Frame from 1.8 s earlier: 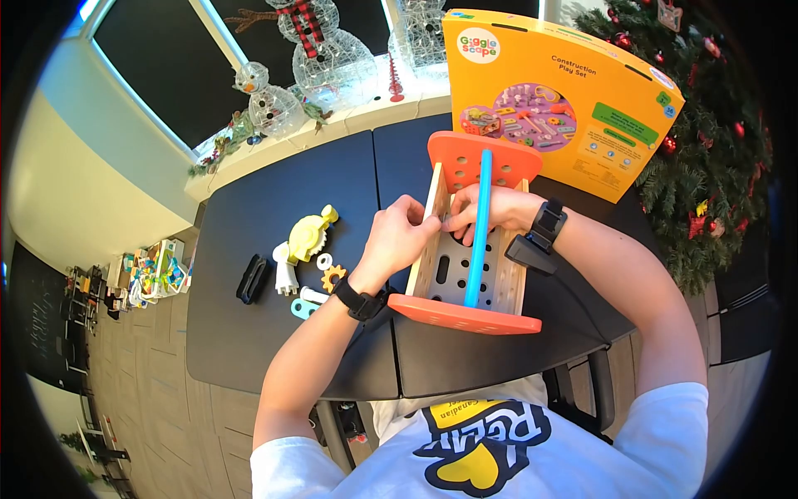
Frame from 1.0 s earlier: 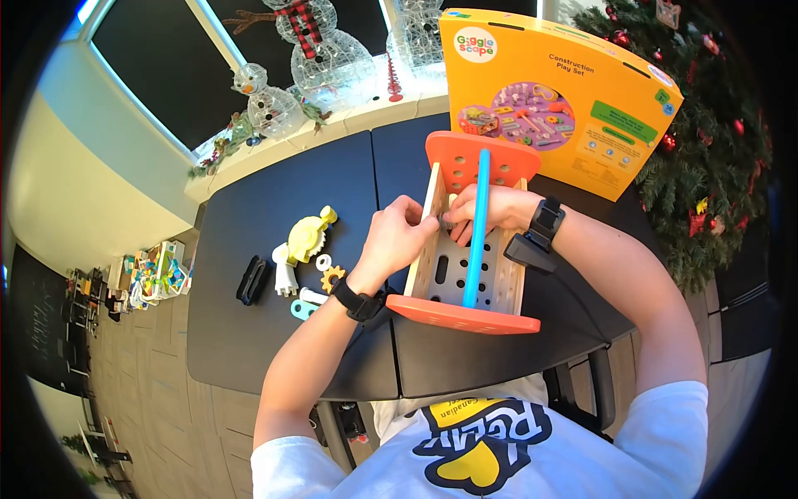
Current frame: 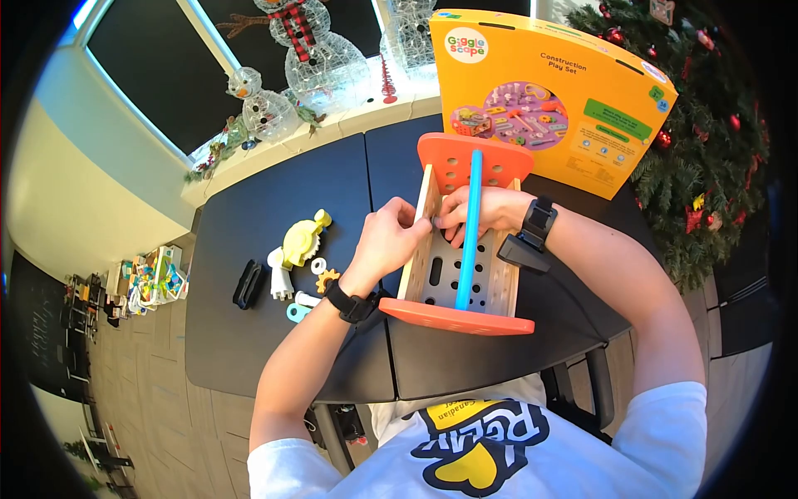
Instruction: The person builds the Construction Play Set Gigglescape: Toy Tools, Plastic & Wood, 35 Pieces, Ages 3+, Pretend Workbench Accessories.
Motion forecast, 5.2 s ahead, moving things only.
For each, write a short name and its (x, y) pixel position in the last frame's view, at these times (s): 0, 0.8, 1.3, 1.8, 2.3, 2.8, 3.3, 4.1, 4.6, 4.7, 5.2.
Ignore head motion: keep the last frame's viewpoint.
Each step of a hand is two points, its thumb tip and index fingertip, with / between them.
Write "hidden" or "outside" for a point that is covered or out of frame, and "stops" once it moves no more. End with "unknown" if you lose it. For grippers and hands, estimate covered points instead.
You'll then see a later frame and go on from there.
wooden toy toolbox with red ends and blue handle: (464, 245) (464, 245) (466, 244) (465, 244) (465, 244) (465, 244) (464, 243) (466, 240) (437, 250) (435, 247) (431, 227)
gray toy nut: (436, 223) (439, 223) (438, 223) (435, 223) (434, 221) (434, 222) (434, 221) (442, 222) (439, 202) (438, 197) (435, 181)
gray toy bolt: hidden (445, 225) (445, 225) hidden hidden hidden hidden (452, 222) (446, 207) (445, 203) (440, 191)
left hand: (426, 219)/(411, 219) (426, 218)/(411, 218) (425, 221)/(411, 219) (425, 220)/(411, 220) (426, 221)/(411, 220) (425, 220)/(411, 220) (429, 218)/(412, 221) (392, 311)/(385, 297) (332, 247)/(337, 245) (325, 239)/(348, 259) (331, 219)/(356, 236)
right hand: (436, 219)/(441, 228) (433, 210)/(441, 227) (433, 210)/(444, 228) (430, 217)/(443, 230) (432, 219)/(440, 229) (430, 222)/(434, 229) (434, 219)/(443, 228) (525, 157)/(519, 130) (543, 160)/(528, 161) (531, 167)/(519, 187) (516, 159)/(495, 169)

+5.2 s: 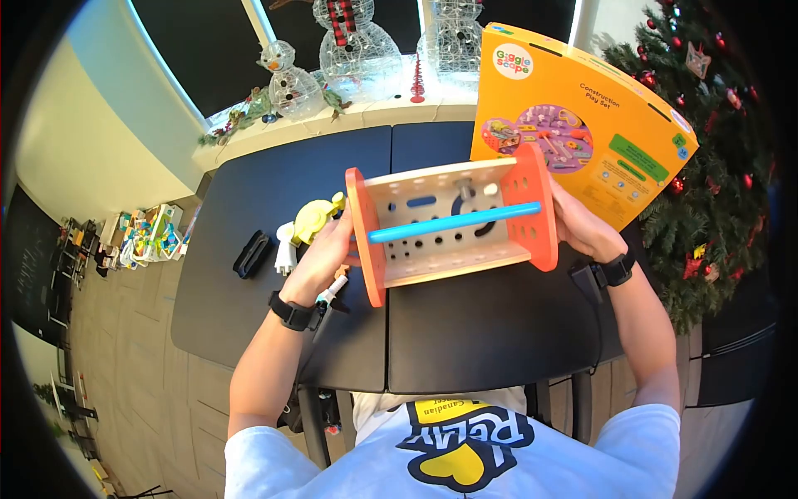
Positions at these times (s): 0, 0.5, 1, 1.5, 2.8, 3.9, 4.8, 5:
wooden toy toolbox with red ends and blue handle: (451, 227) (457, 198) (459, 205) (453, 214) stops
gray toy bolt: (466, 193) (485, 151) (491, 212) (485, 248) stops
orange toy gear: (340, 262) (340, 262) hidden hidden (379, 296) (411, 281) (432, 276) (433, 273)
white toy bolt: (311, 279) (311, 279) (311, 279) (311, 279) (311, 279) (387, 304) (430, 264) (432, 267)
left hand: (356, 201)/(375, 223) (346, 212)/(361, 186) (370, 267)/(375, 205) (339, 266)/(367, 224) (385, 312)/(379, 273) (377, 317)/(377, 297) (438, 293)/(425, 265) (437, 291)/(429, 244)
right hand: (542, 177)/(518, 183) (568, 178)/(534, 160) (531, 260)/(543, 175) (533, 266)/(545, 195) (396, 305)/(393, 287) (431, 295)/(434, 283) (445, 286)/(446, 273) (447, 284)/(445, 270)

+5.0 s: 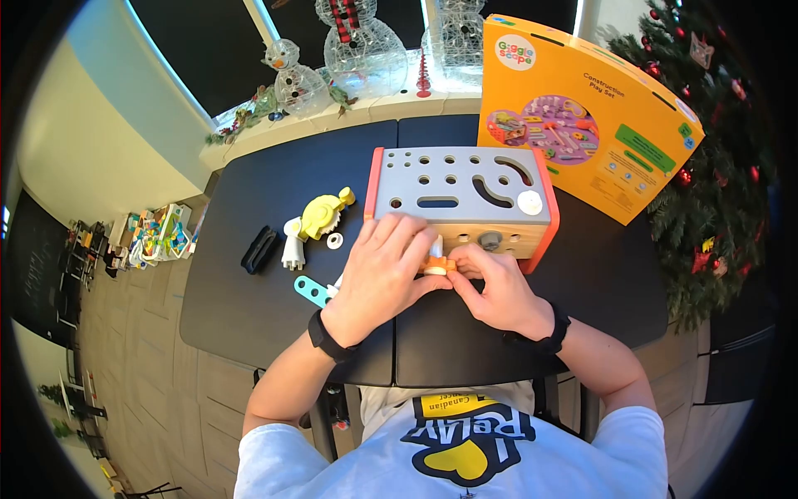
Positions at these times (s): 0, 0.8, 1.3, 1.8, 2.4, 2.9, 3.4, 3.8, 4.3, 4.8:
wooden toy toolbox with red ends and blue handle: (461, 203) (464, 202) (466, 203) (466, 204) (466, 201) (451, 201) (422, 221) stops
orange toy gear: (438, 264) (447, 251) (446, 249) (447, 248) (445, 238) (427, 274) stops
white toy bolt: (436, 258) (442, 257) (440, 255) (442, 253) (439, 246) (428, 284) stops
yellow toy circular saw: (319, 217) (319, 217) (319, 217) (319, 217) (319, 217) (319, 216) (318, 216) (309, 191) (316, 159) (352, 170)
left hand: (443, 283)/(433, 236) (439, 267)/(425, 218) (432, 267)/(433, 214) (436, 252)/(433, 213) (431, 255)/(434, 208) (384, 213)/(392, 189) (304, 234)/(284, 206) (294, 214)/(283, 198) (338, 167)/(323, 129) (363, 176)/(355, 138)
right hand: (453, 276)/(451, 262) (456, 262)/(457, 253) (456, 259)/(456, 246) (452, 262)/(458, 253) (457, 256)/(471, 254) (506, 213)/(508, 171) (504, 225)/(495, 175) (495, 230)/(484, 177) stops

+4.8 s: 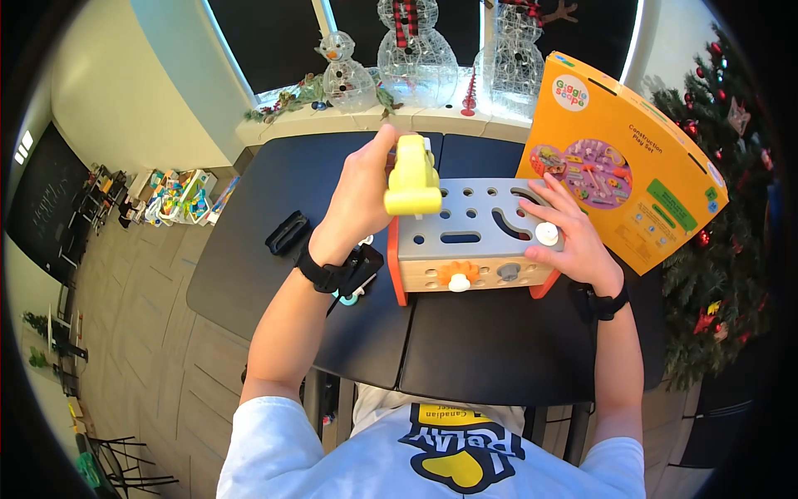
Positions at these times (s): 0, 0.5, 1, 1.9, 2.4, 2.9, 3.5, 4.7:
wooden toy toolbox with red ends and blue handle: (473, 233) (473, 233) (473, 233) (446, 263) (462, 256) (483, 252) (483, 237) (484, 252)
gray toy bolt: (507, 271) (507, 271) (507, 271) (507, 271) (507, 271) (535, 279) (521, 207) (508, 203)
orange toy gear: (459, 273) (459, 273) (459, 273) (459, 273) (459, 273) (488, 287) (467, 212) (461, 205)
white toy bolt: (459, 282) (459, 282) (459, 282) (459, 282) (459, 282) (488, 296) (470, 206) (462, 195)
white toy bolt: (363, 280) (363, 279) (364, 277) (405, 232) (412, 230) hidden hidden (420, 250)
yellow toy circular saw: (413, 175) (410, 179) (442, 201) (442, 201) (442, 201) (464, 186) (409, 135) (420, 167)
left hand: (415, 183)/(414, 144) (416, 190)/(412, 142) (362, 281)/(353, 268) (398, 242)/(395, 233) (394, 250)/(394, 239) (418, 307)/(433, 226) (409, 268)/(391, 181) (367, 247)/(373, 233)
right hand: (523, 256)/(522, 207) (525, 255)/(522, 208) (545, 263)/(538, 212) (558, 259)/(549, 212) (562, 254)/(584, 182) (571, 271)/(562, 256) (573, 276)/(568, 220) (514, 276)/(515, 253)

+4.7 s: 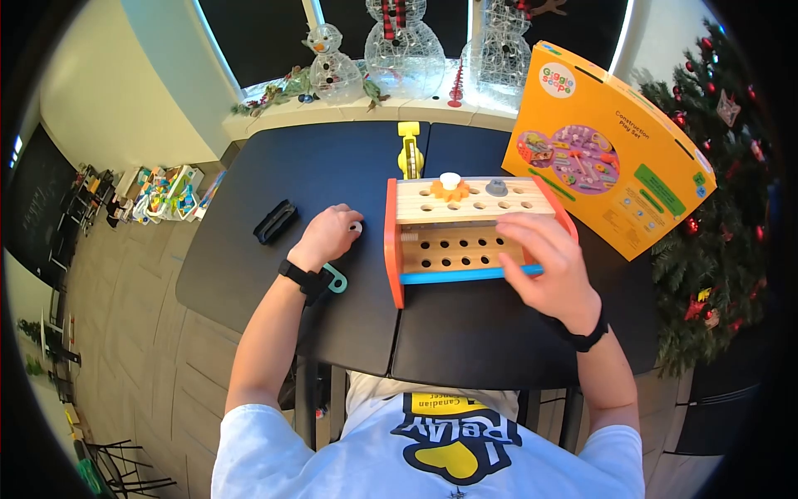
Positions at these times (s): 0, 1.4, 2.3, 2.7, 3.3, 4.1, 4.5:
white toy nut: (357, 227) (435, 247) (418, 236) stops
left hand: (356, 234)/(361, 220) (393, 237)/(389, 212) (379, 214)/(387, 228) (381, 216)/(389, 234) (381, 216)/(387, 238) (382, 216)/(387, 240) (383, 219)/(383, 244)
right hand: (505, 255)/(505, 232) (437, 261)/(439, 244) (420, 240)/(414, 227) (420, 244)/(412, 227) (420, 239)/(414, 227) (420, 239)/(411, 229) (419, 247)/(413, 228)

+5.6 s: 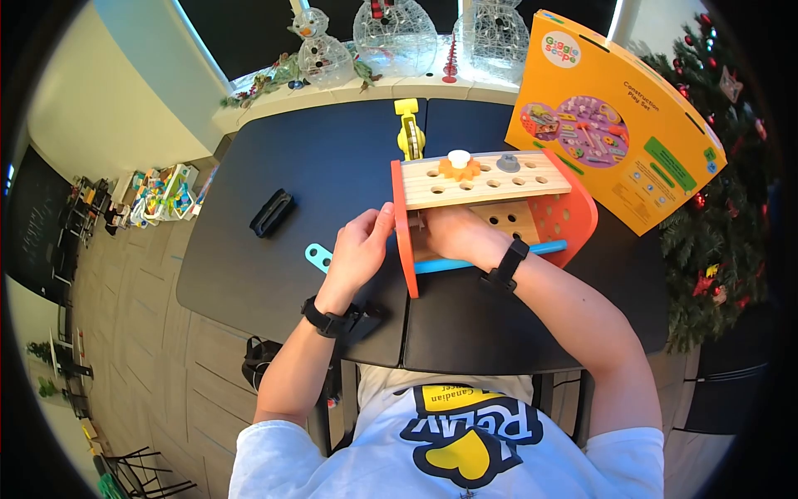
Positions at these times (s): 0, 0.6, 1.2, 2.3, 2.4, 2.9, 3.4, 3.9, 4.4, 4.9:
right hand: (423, 233)/(417, 213) (422, 230)/(417, 209) (434, 228)/(419, 209) (428, 226)/(422, 215) (427, 224)/(423, 214) (422, 229)/(415, 214) (421, 231)/(420, 217) (420, 229)/(418, 215) (420, 215)/(416, 212) (418, 233)/(417, 211)

